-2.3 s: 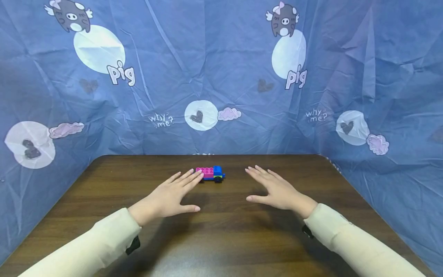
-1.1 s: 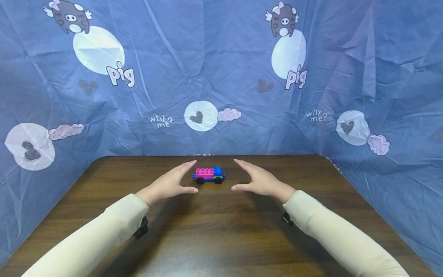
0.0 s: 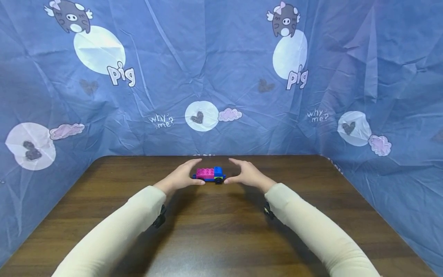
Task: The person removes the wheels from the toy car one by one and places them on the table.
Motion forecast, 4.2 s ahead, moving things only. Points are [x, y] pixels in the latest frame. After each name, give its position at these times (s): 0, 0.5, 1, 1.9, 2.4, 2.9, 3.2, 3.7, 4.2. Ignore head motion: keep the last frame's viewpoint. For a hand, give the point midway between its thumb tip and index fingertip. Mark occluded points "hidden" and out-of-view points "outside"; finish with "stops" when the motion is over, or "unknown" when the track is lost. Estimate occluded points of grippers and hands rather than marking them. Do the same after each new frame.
pink and blue toy car: [210, 174] [210, 174] [210, 174] [210, 174] [210, 170] [211, 166] [211, 166] [211, 164] [212, 162]
black toy wheel: [219, 181] [219, 181] [219, 181] [217, 180] [218, 175] [221, 170] [222, 168] [221, 163] [222, 159]
left hand: [201, 169] [203, 168] [205, 168] [209, 173] [208, 171] [211, 168] [212, 167] [212, 165] [213, 162]
right hand: [225, 168] [221, 170] [218, 173] [218, 175] [218, 171] [220, 165] [220, 164] [220, 159] [224, 165]

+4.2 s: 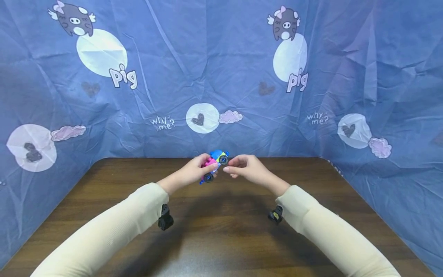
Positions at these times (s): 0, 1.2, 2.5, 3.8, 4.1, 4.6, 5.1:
pink and blue toy car: [213, 164] [214, 168] [213, 170] [209, 173] stops
black toy wheel: [223, 160] [225, 163] [225, 164] [228, 167] [228, 170] [228, 176] [229, 184]
black toy wheel: [208, 177] [211, 183] [211, 185] [204, 188] stops
left hand: [214, 164] [215, 168] [214, 171] [210, 174] stops
right hand: [225, 166] [222, 168] [224, 163] [228, 164] [228, 166] [229, 172] [229, 180]

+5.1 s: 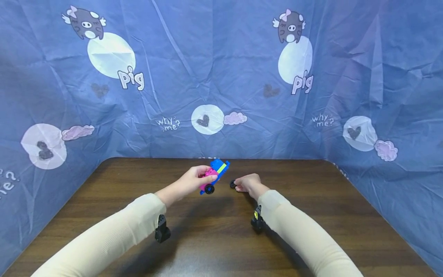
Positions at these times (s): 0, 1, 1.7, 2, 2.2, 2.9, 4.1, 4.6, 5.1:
black toy wheel: [210, 189] [212, 189] [213, 186] [213, 188] [212, 185] [213, 181] [213, 182] [213, 182] [216, 177]
right hand: [233, 180] [234, 181] [235, 179] [233, 182] [232, 183] [215, 184] [211, 185] [211, 185] [216, 176]

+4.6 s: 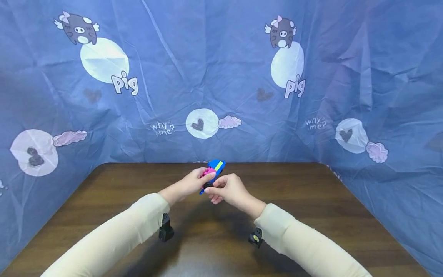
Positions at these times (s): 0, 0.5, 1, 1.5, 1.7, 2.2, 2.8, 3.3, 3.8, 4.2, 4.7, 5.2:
black toy wheel: [208, 186] [211, 181] [217, 175] [228, 173] [232, 173] [236, 180] [241, 187] [239, 188] stops
right hand: [206, 189] [210, 180] [217, 172] [227, 170] [230, 170] [235, 177] [240, 182] [238, 184] [239, 184] [239, 182] [229, 171] [222, 170]

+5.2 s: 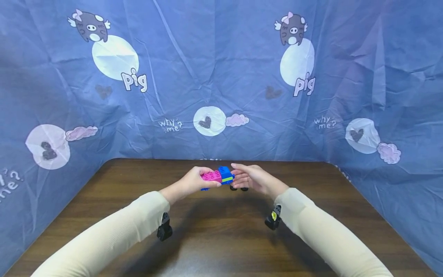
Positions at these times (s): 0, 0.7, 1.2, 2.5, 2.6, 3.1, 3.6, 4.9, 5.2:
black toy wheel: hidden hidden hidden [214, 164] [214, 164] [216, 161] [215, 160] [225, 169] [228, 173]
left hand: [217, 178] [218, 180] [213, 173] [212, 172] [212, 172] [212, 168] [214, 168] [220, 174] [221, 174]
right hand: [229, 168] [224, 176] [228, 175] [230, 177] [230, 177] [229, 178] [228, 177] stops

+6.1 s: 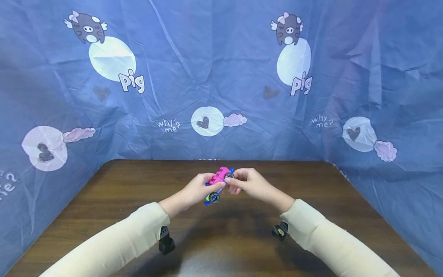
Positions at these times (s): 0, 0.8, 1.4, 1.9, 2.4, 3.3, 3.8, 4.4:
black toy wheel: [229, 177] [229, 178] [231, 179] [228, 179] [236, 174] [252, 175] [254, 179] [255, 187]
right hand: [226, 181] [225, 181] [229, 179] [229, 176] [236, 172] [251, 172] [254, 178] [256, 183]

